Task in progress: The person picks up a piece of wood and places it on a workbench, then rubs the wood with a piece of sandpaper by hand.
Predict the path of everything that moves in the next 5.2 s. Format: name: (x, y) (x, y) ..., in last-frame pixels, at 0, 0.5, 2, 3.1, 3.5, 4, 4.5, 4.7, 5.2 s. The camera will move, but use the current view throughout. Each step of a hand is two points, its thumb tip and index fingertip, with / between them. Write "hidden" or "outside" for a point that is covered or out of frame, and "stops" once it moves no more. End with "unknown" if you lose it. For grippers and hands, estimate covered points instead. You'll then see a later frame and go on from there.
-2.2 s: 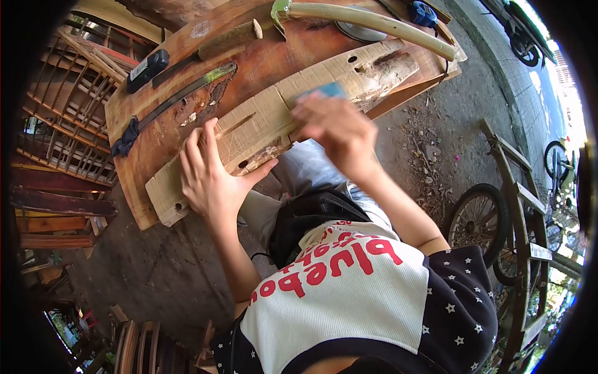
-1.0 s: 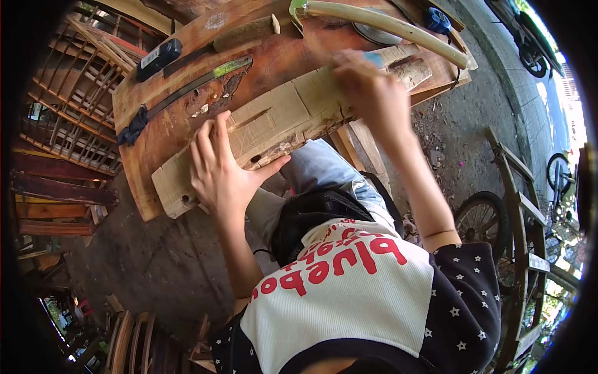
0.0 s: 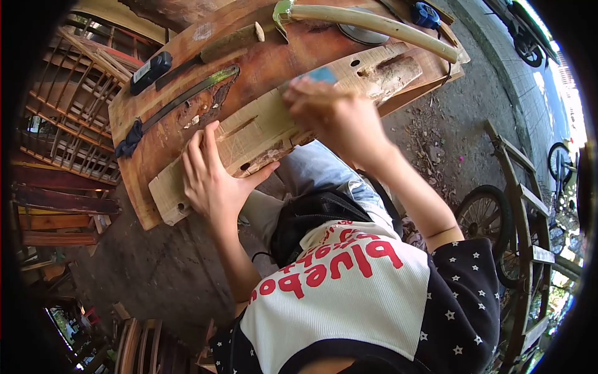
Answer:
blue sandpaper: (315, 79) (337, 71) (372, 55) (358, 63) (336, 72) (345, 75) (334, 76) (266, 129) (293, 112)
pale curved wooden plank: (282, 116) (282, 116) (282, 115) (277, 118) (274, 120) (268, 127) stops
right hand: (304, 108)/(292, 100) (322, 96)/(312, 83) (368, 72)/(362, 68) (335, 83)/(326, 79) (319, 94)/(310, 88) (331, 88)/(321, 80) (318, 97)/(306, 89) (263, 152)/(255, 152) (288, 136)/(278, 133)

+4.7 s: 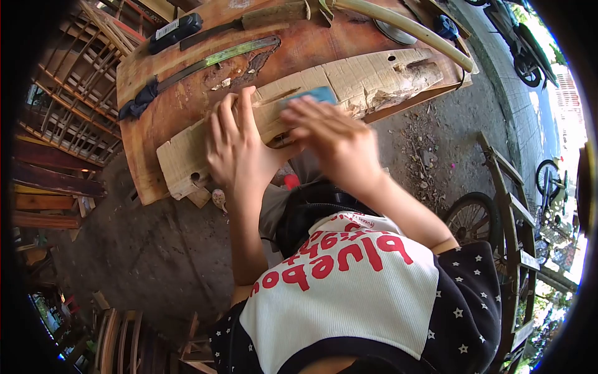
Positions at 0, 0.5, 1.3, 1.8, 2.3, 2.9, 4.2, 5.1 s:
blue sandpaper: (313, 98) (340, 88) (311, 87) (362, 64) (416, 54) (399, 61) (391, 58) (380, 55)
right hand: (306, 121)/(297, 120) (332, 109)/(322, 105) (292, 117)/(286, 100) (341, 82)/(342, 72) (394, 59)/(394, 42) (381, 72)/(385, 60) (367, 73)/(363, 57) (359, 75)/(352, 57)

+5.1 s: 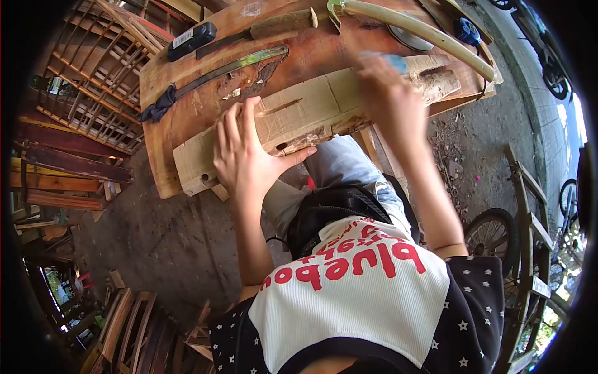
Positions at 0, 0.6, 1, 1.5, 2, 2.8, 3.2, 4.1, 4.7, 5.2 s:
blue sandpaper: (389, 64) (305, 106) (317, 98) (372, 75) (377, 73) (297, 100) (275, 120) (249, 121) (203, 142) (167, 176)
pale curved wooden plank: (320, 107) (321, 103) (321, 104) (321, 107) (309, 107) (270, 122) (267, 124) (267, 125) (274, 132) (275, 130)
left hand: (307, 146)/(258, 94) (307, 146)/(255, 98) (303, 147)/(257, 97) (304, 147)/(258, 97) (294, 148)/(244, 99) (332, 128)/(321, 106) (333, 147)/(283, 121) (326, 127)/(258, 112) (273, 142)/(220, 141) (198, 163)/(176, 167)
right hand: (366, 86)/(359, 67) (302, 141)/(290, 124) (298, 132)/(289, 115) (362, 99)/(352, 85) (362, 95)/(350, 83) (379, 58)/(349, 70) (324, 90)/(324, 70) (318, 94)/(318, 68) (342, 73)/(321, 63) (349, 61)/(326, 52)

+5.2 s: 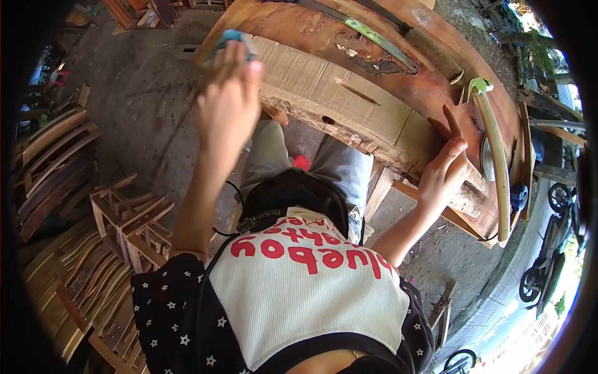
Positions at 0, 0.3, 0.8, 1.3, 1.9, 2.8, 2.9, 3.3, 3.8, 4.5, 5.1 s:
blue sandpaper: (231, 45) (376, 100) (348, 84) (296, 69) (224, 44) (274, 33) (283, 36) (261, 36) (239, 31) (305, 58) (234, 33)
pale curved wooden plank: (355, 108) (353, 105) (352, 105) (350, 104) (339, 91) (351, 94) (350, 95) (352, 94) (353, 95) (354, 97) (357, 97)
left hand: (271, 64)/(242, 46) (406, 161)/(384, 112) (386, 149)/(362, 96) (339, 129)/(307, 81) (273, 64)/(238, 47) (297, 59)/(285, 40) (316, 66)/(298, 42) (283, 59)/(276, 42) (264, 46)/(255, 35) (313, 92)/(308, 70) (243, 49)/(242, 55)
right hand: (463, 136)/(445, 107) (463, 132)/(447, 106) (453, 126)/(445, 105) (372, 156)/(409, 90) (352, 133)/(404, 69) (358, 136)/(428, 69) (357, 135)/(428, 70) (362, 135)/(436, 77) (362, 136)/(437, 74) (362, 137)/(437, 73) (355, 133)/(437, 75)

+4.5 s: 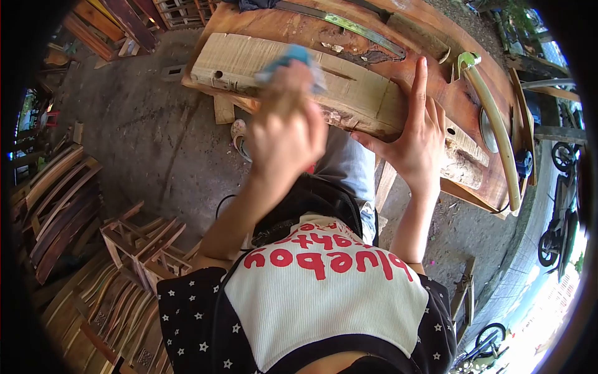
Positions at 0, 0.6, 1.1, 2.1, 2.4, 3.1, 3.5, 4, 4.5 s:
blue sandpaper: (292, 64) (217, 50) (393, 88) (463, 138) (406, 108) (425, 101) (457, 136) (449, 124) hidden
pale curved wooden plank: (348, 94) (351, 94) (367, 106) (364, 100) (363, 98) (362, 95) (361, 100) (356, 98) (341, 102)
left hand: (307, 96)/(297, 74) (229, 65)/(229, 70) (359, 108)/(373, 88) (276, 40)/(286, 40) unknown
right hand: (361, 133)/(425, 58) (355, 130)/(426, 60) (360, 118)/(386, 68) (430, 128)/(451, 118) (345, 131)/(379, 103) (360, 99)/(401, 82) (410, 120)/(443, 112) (397, 108)/(430, 95) (376, 109)/(415, 89)

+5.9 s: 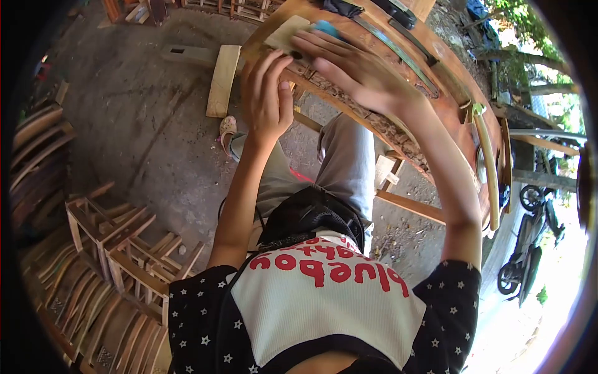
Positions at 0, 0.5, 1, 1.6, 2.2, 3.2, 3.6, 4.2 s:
blue sandpaper: (326, 32) (310, 40) (400, 96) (447, 149) (370, 76) (373, 69) (412, 93) (330, 37)
pale curved wooden plank: (378, 98) (376, 93) (367, 88) (392, 104) (407, 114) (422, 130) (432, 137) (420, 121)
left hand: (284, 80)/(288, 57) (279, 75)/(281, 51) (283, 69)/(295, 50) (277, 72)/(287, 50) (389, 117)/(384, 80) (413, 89)/(364, 51) (427, 122)/(410, 85) (353, 58)/(328, 29)
right hand: (319, 69)/(300, 37) (308, 89)/(288, 54) (389, 139)/(384, 97) (422, 177)/(431, 140) (464, 140)/(459, 113) (473, 154)/(474, 131) (478, 163)/(480, 137) (476, 157)/(475, 133)

